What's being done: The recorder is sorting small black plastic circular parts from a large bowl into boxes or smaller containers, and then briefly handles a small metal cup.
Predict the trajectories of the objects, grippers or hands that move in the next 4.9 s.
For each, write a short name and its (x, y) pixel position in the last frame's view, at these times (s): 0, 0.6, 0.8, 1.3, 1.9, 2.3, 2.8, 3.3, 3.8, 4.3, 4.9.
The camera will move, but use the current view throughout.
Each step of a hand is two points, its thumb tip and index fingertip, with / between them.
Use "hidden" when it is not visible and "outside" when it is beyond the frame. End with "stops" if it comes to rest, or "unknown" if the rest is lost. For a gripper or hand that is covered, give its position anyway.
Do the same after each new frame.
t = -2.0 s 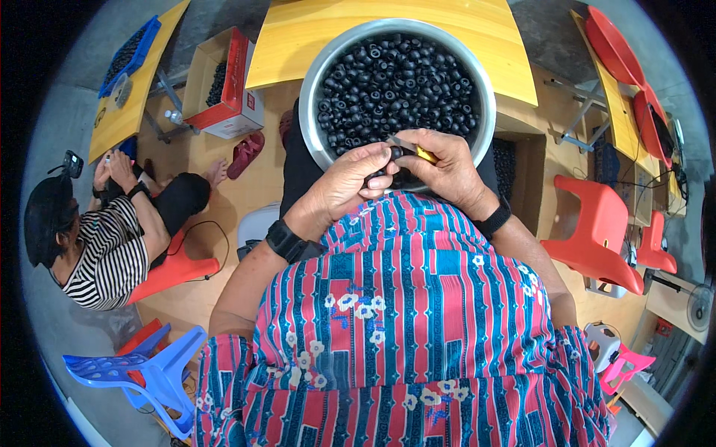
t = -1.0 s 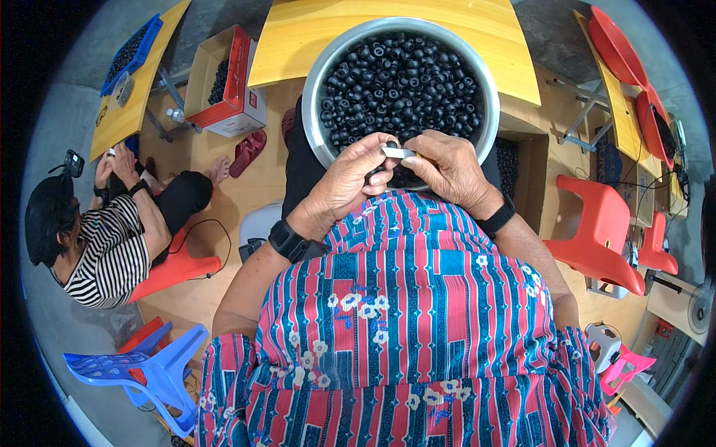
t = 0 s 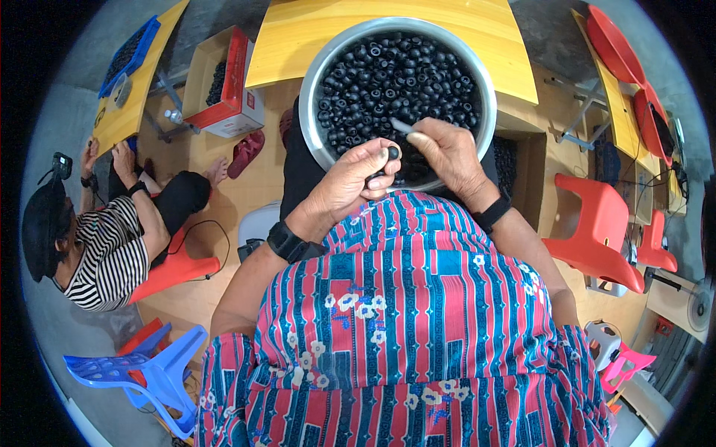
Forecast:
small yellow-handled knife: (406, 129) (404, 135) (405, 140) (403, 161) (411, 154) (420, 154) (420, 116) (390, 116) (419, 119) (445, 124) (443, 126)
handful of small black plastic parts: (387, 159) (391, 153) (391, 154) (387, 159) (382, 164) (388, 168) (400, 136) (545, 169) hidden hidden hidden
right hand: (412, 136)/(418, 137) (410, 145)/(411, 152) (410, 149)/(412, 152) (403, 170)/(407, 163) (396, 168)/(391, 141) (411, 157)/(406, 136) (410, 123)/(413, 113) (392, 148)/(384, 135) (421, 125)/(420, 117) (430, 127)/(426, 118) (427, 129)/(425, 120)

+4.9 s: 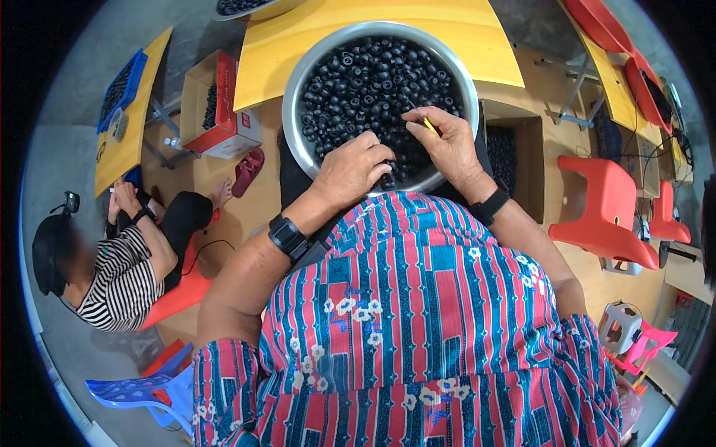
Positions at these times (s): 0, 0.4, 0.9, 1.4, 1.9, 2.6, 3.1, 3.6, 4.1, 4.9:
small yellow-handled knife: (426, 122) (389, 145) (387, 157) (387, 157) (390, 131) (388, 155) (390, 130) (388, 158) (427, 118) (425, 125)
left hand: (385, 167)/(388, 155) (366, 146)/(382, 147) (368, 150)/(382, 155) (367, 151)/(384, 154) (368, 148)/(382, 156) (367, 151)/(383, 153) (368, 148)/(382, 154) (363, 149)/(378, 144) (350, 142)/(362, 137) (373, 165)/(377, 164)
right hand: (411, 127)/(408, 118) (394, 153)/(394, 150) (388, 166)/(398, 157) (389, 165)/(395, 155) (396, 142)/(405, 146) (389, 162)/(398, 159) (395, 139)/(403, 144) (384, 169)/(368, 142) (410, 127)/(405, 112) (409, 131)/(405, 117)

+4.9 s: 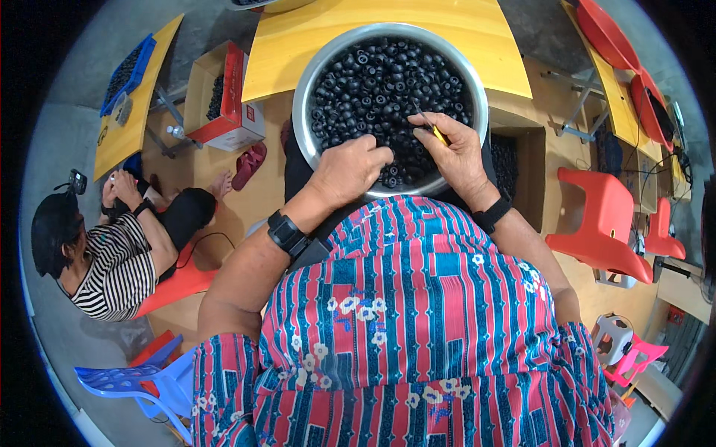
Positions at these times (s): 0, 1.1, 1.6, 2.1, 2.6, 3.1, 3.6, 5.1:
small yellow-handled knife: (434, 130) (436, 130) (423, 142) (400, 142) (395, 153) (393, 146) (399, 148) (402, 158)
small black plastic round part: hidden (393, 172) (400, 146) (383, 146) stops
left hand: (380, 166)/(384, 165) (385, 172)/(392, 165) (388, 150)/(396, 147) (372, 140)/(387, 141) (378, 143)/(389, 145) (378, 143)/(392, 149) (373, 139)/(390, 146) (376, 147)/(392, 141)
right hand: (417, 134)/(415, 120) (418, 133)/(414, 120) (401, 156)/(398, 135) (406, 151)/(407, 147) (400, 159)/(403, 152) (403, 154)/(405, 147) (402, 153)/(404, 149) (395, 165)/(382, 136)

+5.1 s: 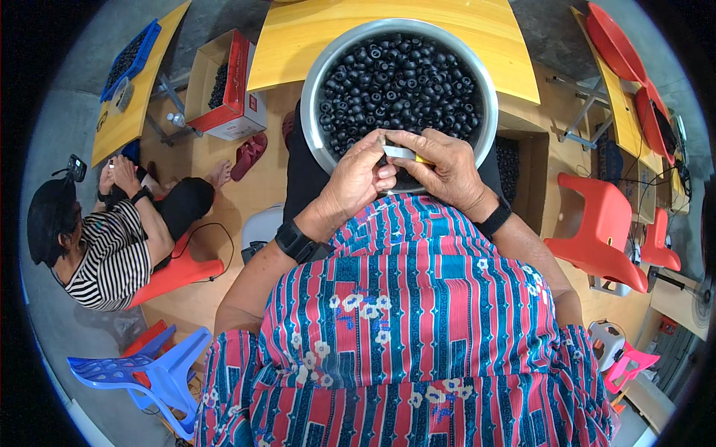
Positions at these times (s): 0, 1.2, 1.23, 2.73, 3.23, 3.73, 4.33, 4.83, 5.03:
small yellow-handled knife: (409, 155) (443, 125) (442, 125) (416, 149) (403, 151) (403, 152) (420, 140) (406, 157) (404, 160)
left hand: (383, 143)/(399, 138) (375, 171)/(379, 158) (374, 174)/(378, 160) (390, 144)/(398, 153) (383, 137)/(394, 149) (383, 141)/(396, 152) (382, 137)/(396, 151) (378, 137)/(395, 140) (372, 131)/(394, 141)
right hand: (402, 162)/(391, 133) (425, 128)/(424, 110) (425, 128)/(424, 110) (405, 159)/(401, 139) (404, 161)/(407, 153) (406, 159)/(409, 153) (408, 151)/(405, 131) (401, 166)/(389, 133) (402, 169)/(387, 134)

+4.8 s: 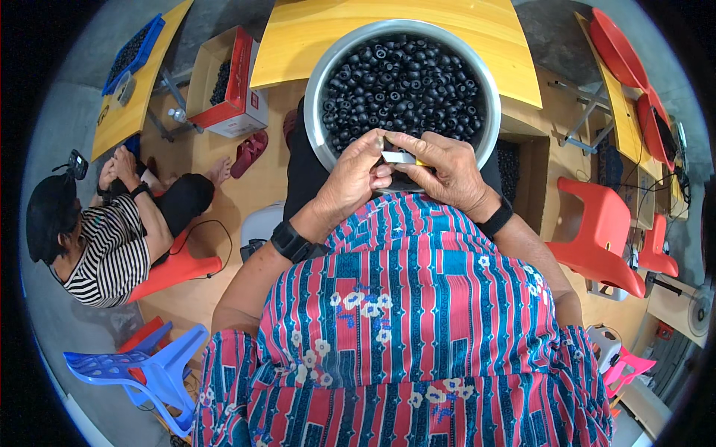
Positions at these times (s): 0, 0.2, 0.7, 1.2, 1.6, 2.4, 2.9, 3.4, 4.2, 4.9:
small yellow-handled knife: (408, 159) (407, 161) (415, 142) (404, 157) (404, 157) (415, 125) (423, 116) (418, 118) (417, 121) (422, 148)
left hand: (381, 138)/(398, 141) (375, 132)/(396, 142) (382, 138)/(398, 149) (384, 141)/(398, 153) (383, 143)/(398, 154) (371, 135)/(391, 144) (381, 161)/(384, 150) (370, 169)/(376, 153) (375, 169)/(377, 159) (388, 145)/(399, 151)
right hand: (404, 168)/(392, 134) (404, 171)/(390, 135) (413, 154)/(410, 138) (406, 166)/(411, 156) (406, 167)/(409, 155) (423, 135)/(422, 135) (431, 128)/(428, 130) (426, 130)/(425, 132) (426, 132)/(424, 135) (406, 163)/(403, 139)

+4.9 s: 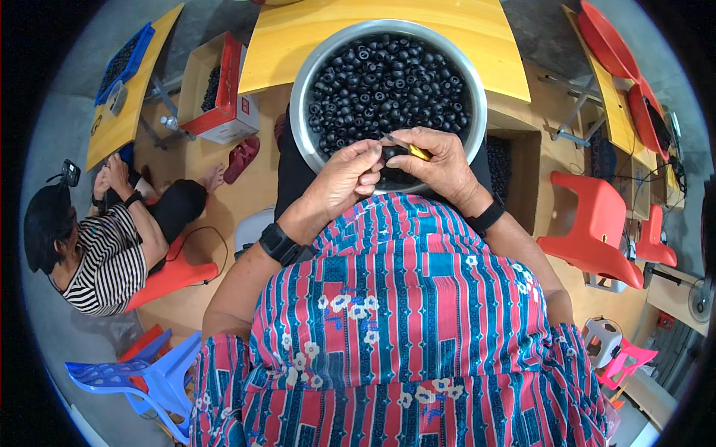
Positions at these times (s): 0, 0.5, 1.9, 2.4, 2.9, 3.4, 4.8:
small yellow-handled knife: (408, 146) (409, 145) (398, 124) (392, 158) (405, 139) (430, 118) (432, 129)
small black plastic round part: (388, 154) (387, 152) (374, 146) (372, 151) (373, 144) hidden hidden
right hand: (393, 163)/(389, 139) (393, 159)/(395, 140) (406, 136)/(407, 134) (388, 169)/(376, 138) (393, 154)/(394, 122) (419, 124)/(419, 107) (417, 131)/(416, 114)

